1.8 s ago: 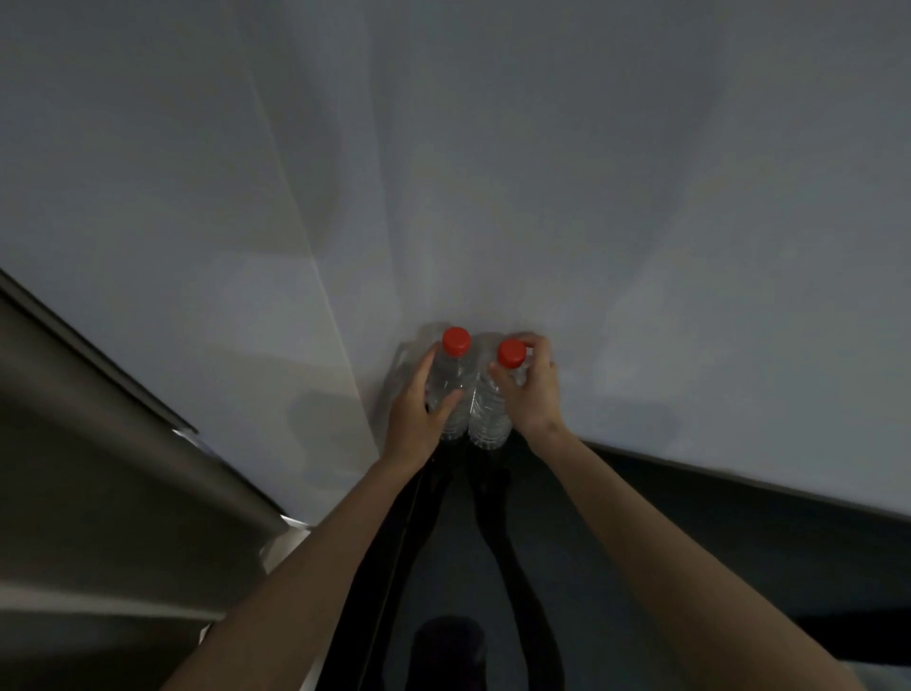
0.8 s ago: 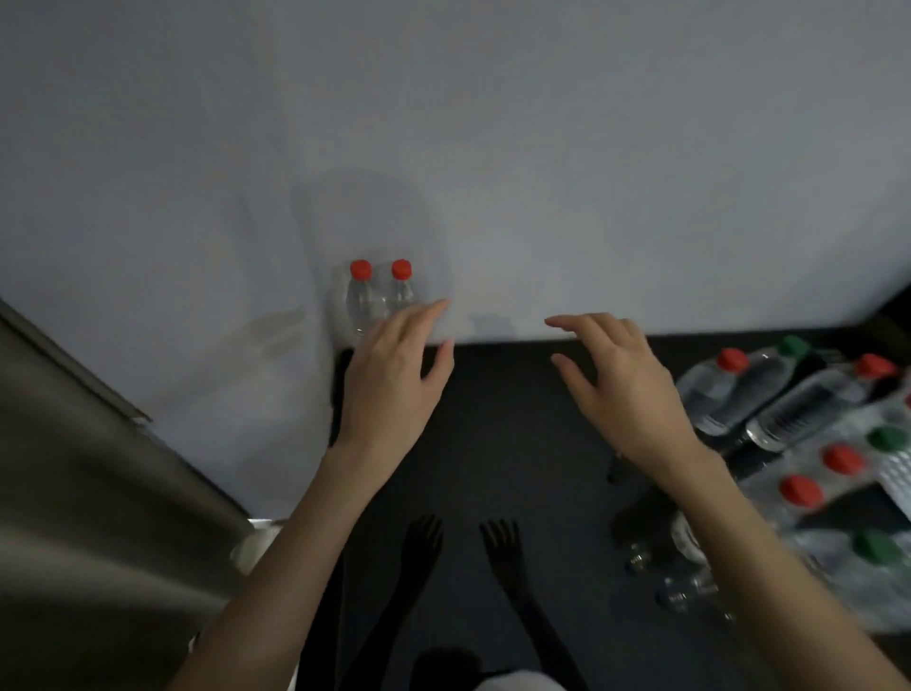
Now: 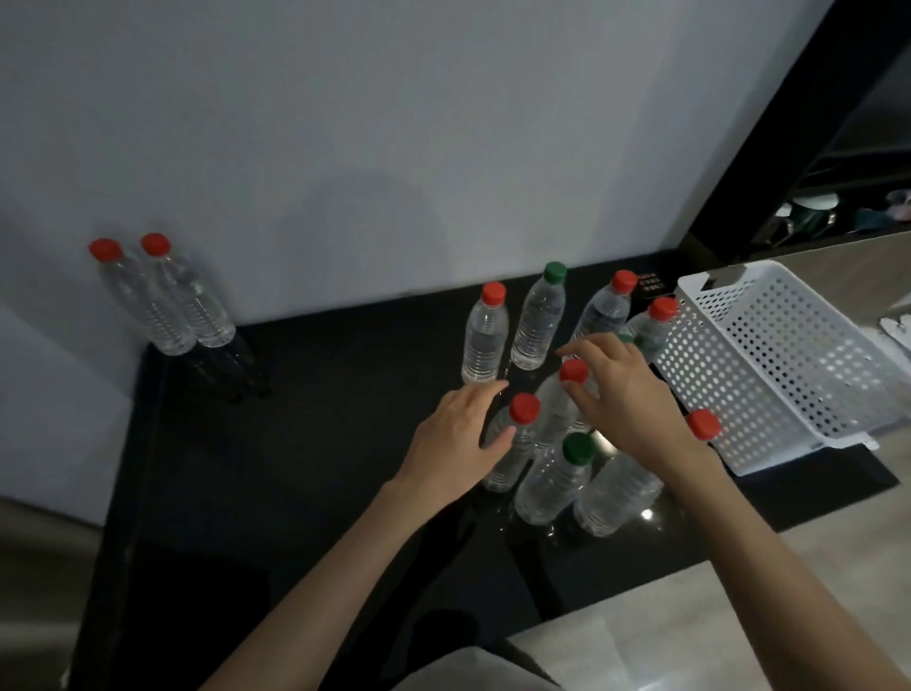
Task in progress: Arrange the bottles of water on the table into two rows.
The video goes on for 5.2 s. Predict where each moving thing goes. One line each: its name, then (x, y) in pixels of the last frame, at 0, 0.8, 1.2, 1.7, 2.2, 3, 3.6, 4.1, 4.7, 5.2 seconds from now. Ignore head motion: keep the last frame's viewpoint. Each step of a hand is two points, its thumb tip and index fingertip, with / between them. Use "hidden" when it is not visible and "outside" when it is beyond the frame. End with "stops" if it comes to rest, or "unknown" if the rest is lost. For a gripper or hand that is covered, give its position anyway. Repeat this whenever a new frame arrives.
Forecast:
red-capped water bottle: (510, 442) (515, 439) (456, 448) (300, 470) (238, 483) (224, 481) (172, 395) (192, 294) (216, 282) (245, 303)
red-capped water bottle: (555, 405) (557, 408) (524, 413) (377, 421) (347, 418) (344, 420) (279, 368) (264, 296) (270, 289) (263, 283)
left hand: (515, 424)/(509, 373) (544, 452)/(517, 412) (485, 461)/(452, 416) (332, 479)/(296, 439) (269, 495)/(232, 452) (260, 493)/(219, 442) (212, 404)/(163, 357) (232, 307)/(196, 270) (246, 297)/(221, 262) (233, 329)/(262, 355)
right hand: (565, 383)/(561, 350) (560, 416)/(557, 376) (522, 412)/(516, 381) (375, 425)/(356, 387) (336, 436)/(341, 369) (323, 434)/(347, 372) (260, 380)/(265, 319) (247, 307)/(258, 259) (250, 299)/(268, 258) (243, 291)/(258, 249)

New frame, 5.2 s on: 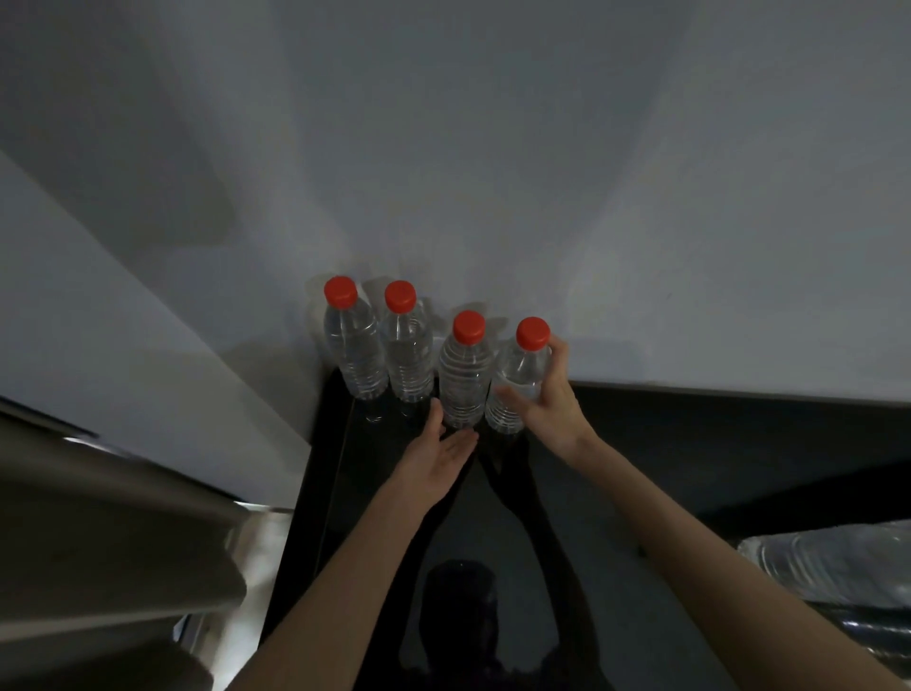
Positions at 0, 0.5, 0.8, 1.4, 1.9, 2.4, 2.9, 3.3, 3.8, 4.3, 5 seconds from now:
red-capped water bottle: (464, 372) (458, 346) stops
red-capped water bottle: (517, 378) (508, 352) stops
left hand: (443, 401)/(457, 427) (448, 372)/(463, 386) (444, 370)/(459, 396) (479, 401)/(488, 381) (804, 627)/(827, 575) outside outside outside outside outside outside
right hand: (492, 387)/(525, 330) (485, 361)/(526, 317) (486, 359)/(530, 320) (576, 421)/(587, 358) outside outside outside outside outside outside outside

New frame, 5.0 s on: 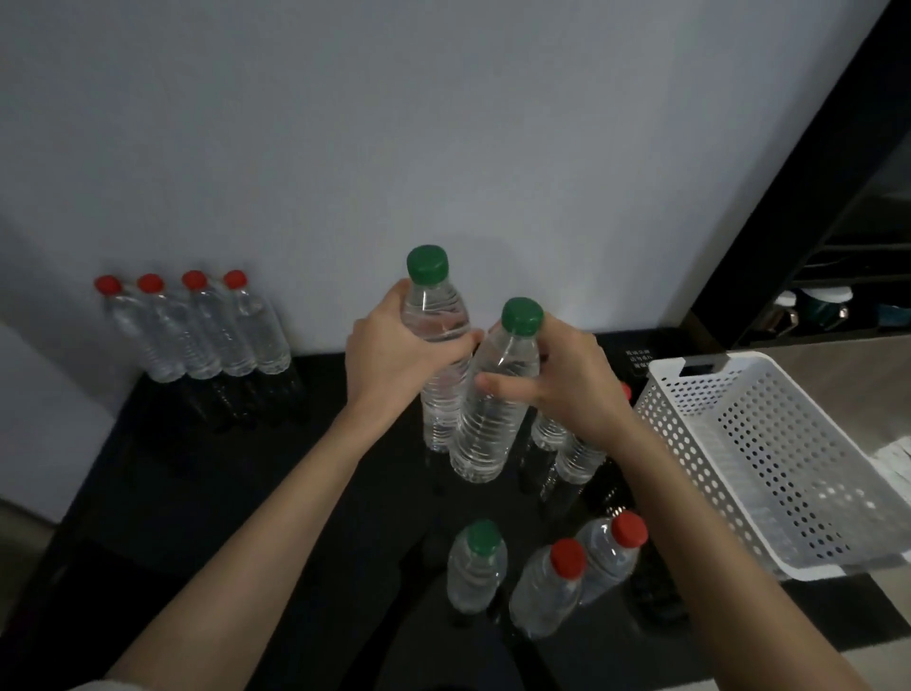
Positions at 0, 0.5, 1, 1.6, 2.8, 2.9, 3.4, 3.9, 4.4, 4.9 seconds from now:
green-capped water bottle: (438, 339) (133, 389) (28, 381) (98, 353) (133, 356) (131, 356) (122, 356) stops
green-capped water bottle: (497, 392) (250, 400) (133, 367) (151, 348) (165, 349) stops
left hand: (486, 332)/(442, 300) (180, 371)/(143, 337) (69, 374)/(39, 349) (130, 355)/(110, 335) (137, 384)/(115, 356) (136, 382)/(117, 356) (85, 373)/(65, 336) (138, 354)/(144, 316) (394, 414)/(402, 370) (516, 531)/(510, 487)
right hand: (473, 380)/(493, 342) (209, 392)/(240, 343) (85, 360)/(132, 324) (123, 350)/(143, 310) (140, 363)/(168, 319) (142, 366)/(168, 318) (127, 354)/(140, 299) (245, 377)/(254, 346) (495, 409)/(502, 376) (591, 421)/(602, 384)

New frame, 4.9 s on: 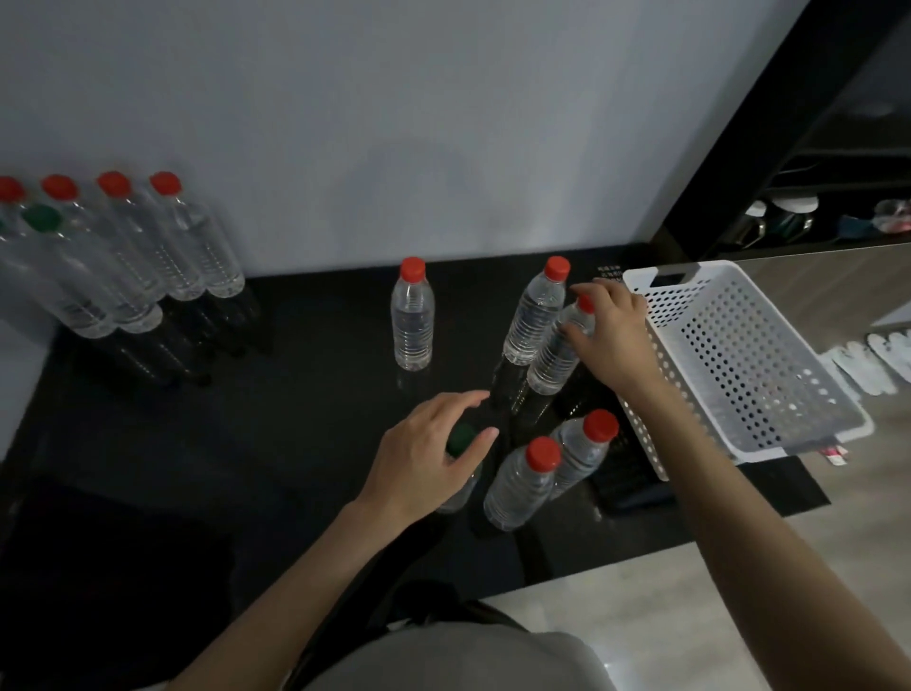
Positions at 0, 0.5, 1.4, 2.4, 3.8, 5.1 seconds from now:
green-capped water bottle: (458, 467) (459, 464) (213, 433) (99, 376) (144, 270) (161, 272)
red-capped water bottle: (561, 348) (555, 348) (303, 376) (209, 350) (202, 269) (195, 263)
left hand: (494, 430)/(487, 391) (491, 481)/(472, 422) (245, 423)/(213, 395) (134, 378)/(94, 345) (173, 284)/(142, 265) (134, 283)/(179, 316)
right hand: (567, 328)/(578, 290) (558, 322)/(562, 304) (284, 349)/(271, 332) (173, 331)/(178, 309) (169, 270)/(183, 229) (159, 266)/(195, 231)

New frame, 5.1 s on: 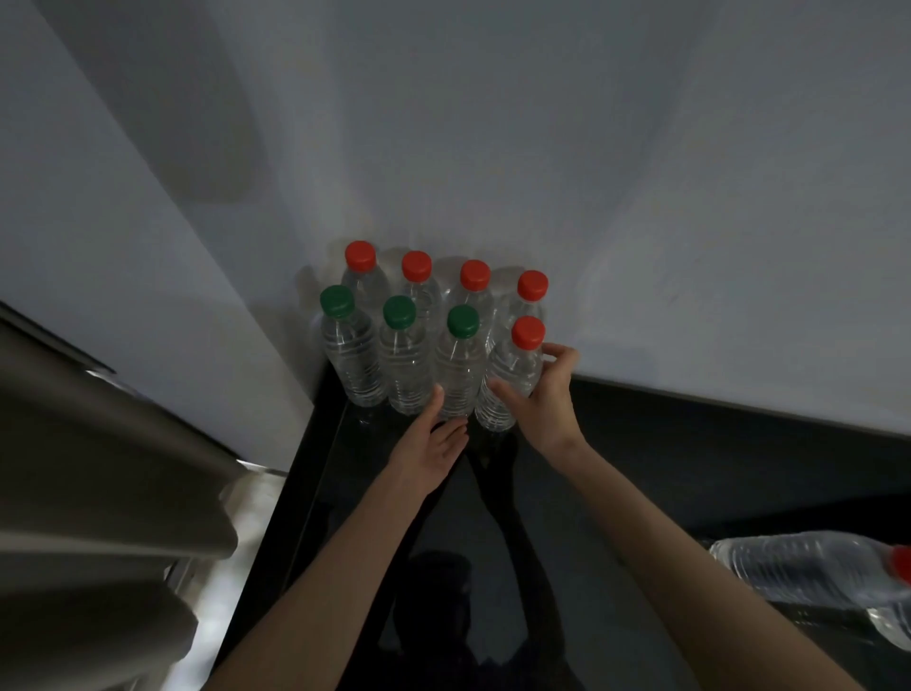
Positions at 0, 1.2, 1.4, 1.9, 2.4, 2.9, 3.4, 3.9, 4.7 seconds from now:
red-capped water bottle: (811, 568) (811, 568) (811, 568) (830, 572) (799, 561) (777, 564) (566, 494) (494, 451) (525, 444)
red-capped water bottle: outside outside outside outside outside outside (701, 503) (586, 411) (568, 336)
left hand: (444, 387)/(452, 410) outside/(850, 591) outside outside/(875, 528) (897, 619)/(853, 544) (882, 630)/(840, 545) (625, 543)/(589, 467) (526, 486)/(506, 430) (556, 476)/(542, 414)
right hand: (486, 383)/(535, 348) outside outside outside outside outside (699, 537)/(732, 465) (572, 425)/(605, 371) (548, 351)/(597, 305)

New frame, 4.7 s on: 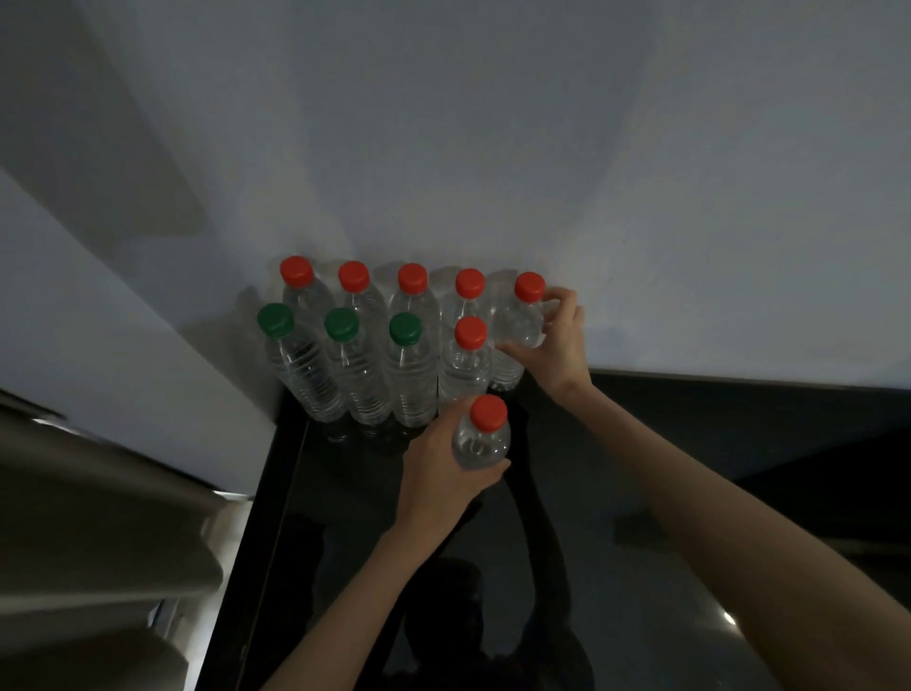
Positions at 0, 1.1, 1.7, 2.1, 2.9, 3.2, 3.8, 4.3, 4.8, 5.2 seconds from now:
red-capped water bottle: (481, 439) (521, 413) (514, 373) stops
red-capped water bottle: outside outside outside outside outside outside outside outside (596, 634) (528, 500)
red-capped water bottle: outside outside outside outside outside outside outside outside (778, 626) (639, 436)
left hand: (511, 466)/(491, 408) (490, 462)/(492, 456) (483, 437)/(488, 431) (506, 426)/(508, 416) outside outside outside outside outside/(627, 623) (572, 546)/(548, 485)
right hand: (497, 346)/(539, 296) (532, 391)/(541, 378) (518, 349)/(523, 329) (556, 368)/(554, 312) outside outside outside outside (779, 653)/(797, 578) (628, 446)/(655, 398)

